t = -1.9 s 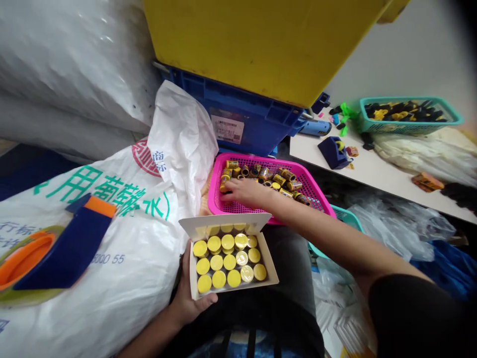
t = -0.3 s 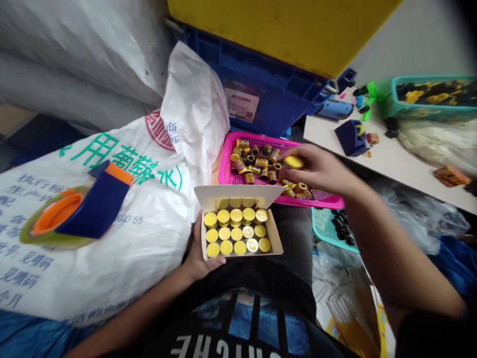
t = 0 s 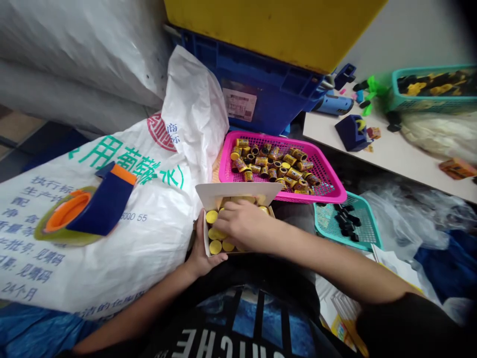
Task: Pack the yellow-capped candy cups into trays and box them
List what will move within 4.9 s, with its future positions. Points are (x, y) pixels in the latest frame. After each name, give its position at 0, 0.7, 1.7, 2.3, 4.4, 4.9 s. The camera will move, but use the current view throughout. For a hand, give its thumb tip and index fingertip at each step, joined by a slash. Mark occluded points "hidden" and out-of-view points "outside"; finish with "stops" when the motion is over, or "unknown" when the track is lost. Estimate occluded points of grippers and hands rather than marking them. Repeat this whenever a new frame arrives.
right hand: (227, 238)/(222, 233) (242, 150)/(238, 149) (242, 235)/(231, 224) (240, 238)/(241, 226) (221, 244)/(215, 249) (267, 232)/(250, 226)

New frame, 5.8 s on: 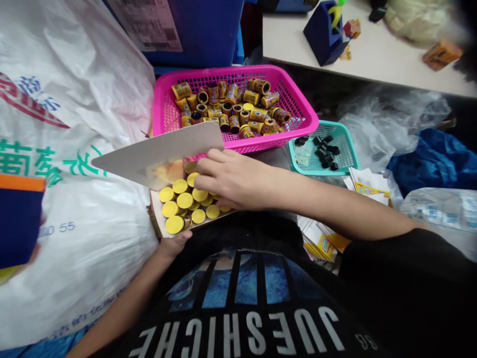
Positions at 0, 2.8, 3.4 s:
yellow cardboard candy box: (186, 191) hidden (203, 198)
right hand: (205, 195)/(196, 191) (198, 222)/(183, 223) (230, 156)/(238, 156)

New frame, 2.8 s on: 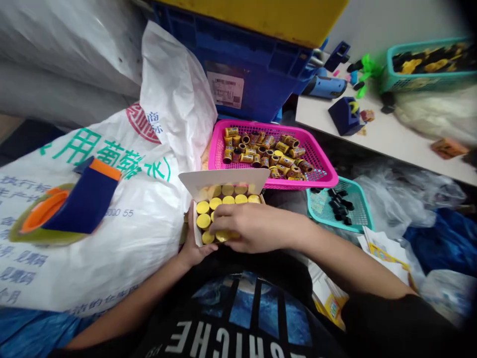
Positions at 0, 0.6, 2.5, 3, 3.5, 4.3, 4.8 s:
yellow-capped candy cup: hidden hidden (281, 197) (219, 232) (221, 230) hidden hidden
yellow-capped candy cup: hidden hidden hidden hidden (269, 149) (233, 228) hidden
right hand: (232, 236)/(219, 234) (269, 189)/(272, 191) (281, 199)/(263, 190) (272, 180)/(272, 187) (273, 164)/(269, 157) (232, 243)/(236, 238) (262, 166)/(257, 161)

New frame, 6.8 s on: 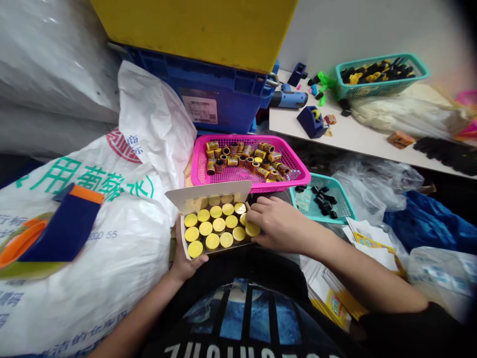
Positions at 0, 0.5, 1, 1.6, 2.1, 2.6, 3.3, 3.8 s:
yellow cardboard candy box: (215, 223) (212, 215) (217, 219) (219, 225) (223, 229) (219, 229) (217, 232) (212, 216)
yellow-capped candy cup: (212, 241) (204, 232) (210, 235) hidden hidden hidden hidden hidden
yellow-capped candy cup: (226, 240) (218, 229) (223, 231) hidden hidden hidden hidden hidden
yellow-capped candy cup: (238, 234) (231, 224) (235, 226) hidden hidden hidden hidden hidden
yellow-capped candy cup: (253, 228) (243, 224) (245, 225) hidden hidden hidden hidden hidden
left hand: (206, 255)/(179, 216) (202, 247)/(176, 207) (190, 219)/(179, 205) (184, 232)/(198, 220) (189, 232)/(202, 225) (193, 249)/(195, 231) (181, 228)/(187, 218) (193, 239)/(190, 234)
right hand: (252, 244)/(247, 226) (243, 234)/(236, 199) unknown

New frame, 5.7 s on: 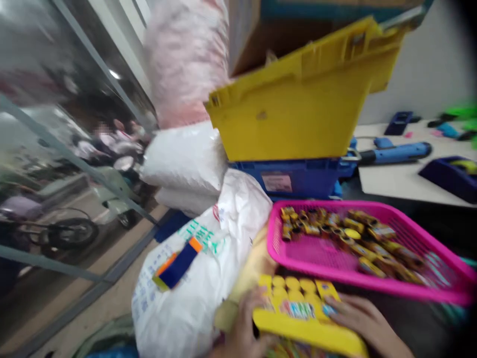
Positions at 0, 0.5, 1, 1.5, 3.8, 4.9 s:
yellow cardboard candy box: (302, 318) (302, 328) (296, 333) (299, 340) hidden (294, 298)
left hand: (279, 317)/(272, 277) (273, 295)/(275, 290) (274, 290)/(271, 291) (272, 292)/(275, 298) outside/(452, 155) unknown

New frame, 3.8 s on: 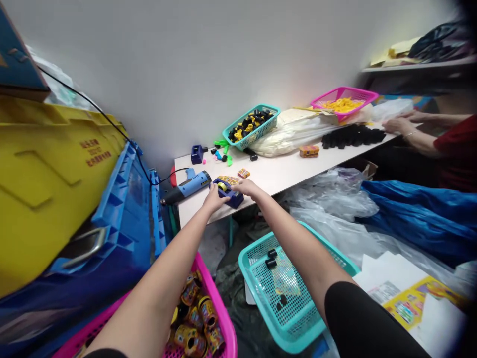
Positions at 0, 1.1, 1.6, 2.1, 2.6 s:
right hand: (233, 176)/(233, 177) outside unknown

